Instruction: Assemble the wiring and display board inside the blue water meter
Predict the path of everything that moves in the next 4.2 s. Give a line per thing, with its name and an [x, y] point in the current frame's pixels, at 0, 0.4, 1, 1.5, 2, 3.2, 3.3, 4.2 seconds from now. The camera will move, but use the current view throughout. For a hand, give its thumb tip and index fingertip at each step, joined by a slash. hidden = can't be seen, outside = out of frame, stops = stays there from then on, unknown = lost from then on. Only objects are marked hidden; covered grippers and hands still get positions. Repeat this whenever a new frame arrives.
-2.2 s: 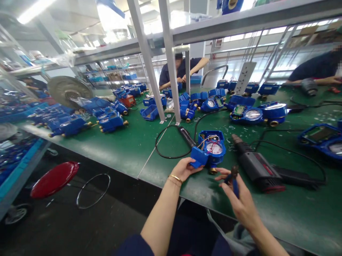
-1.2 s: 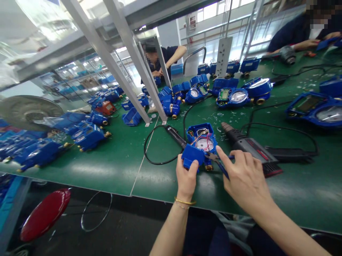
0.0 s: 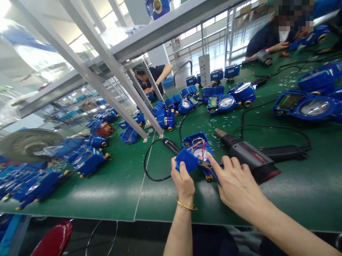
blue-handled cutting pliers: [209, 168] [210, 167] [210, 166] [208, 166] [206, 168] [207, 164] [211, 161] [214, 200]
left hand: [180, 161]/[183, 161] [180, 160]/[183, 158] [177, 157]/[181, 155] [178, 158]/[180, 154] [176, 159]/[177, 154] [177, 161]/[178, 158] [175, 161]/[177, 159] [167, 156]/[183, 162]
right hand: [224, 177]/[208, 154] [224, 174]/[210, 156] [226, 172]/[212, 158] [219, 174]/[207, 156] [215, 175]/[202, 157] [219, 165]/[208, 152] [220, 165]/[211, 150] [193, 159]/[187, 155]

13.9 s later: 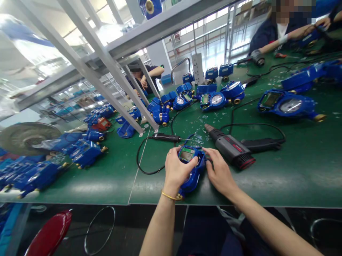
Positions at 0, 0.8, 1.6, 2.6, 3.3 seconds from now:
blue water meter with wired display module: [191, 168] [190, 170] [193, 170] [195, 167] [199, 168]
left hand: [194, 157]/[182, 149] [180, 164]/[179, 146] [193, 165]/[192, 150] [182, 163]/[192, 150] [179, 164]/[188, 151]
right hand: [207, 161]/[201, 150] [197, 155]/[190, 150] [203, 161]/[191, 146] [195, 155]/[197, 154] [211, 143]/[211, 151]

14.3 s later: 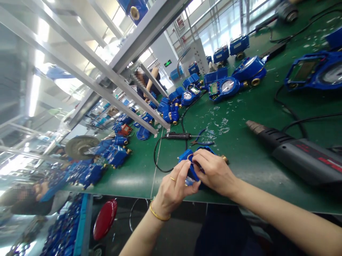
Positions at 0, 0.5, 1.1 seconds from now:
blue water meter with wired display module: [199, 165] [201, 169] [205, 172]
left hand: [200, 182]/[190, 163] [199, 177]/[196, 160] [182, 170]/[178, 157]
right hand: [195, 162]/[194, 166] [198, 162]/[202, 169] [206, 149]/[220, 157]

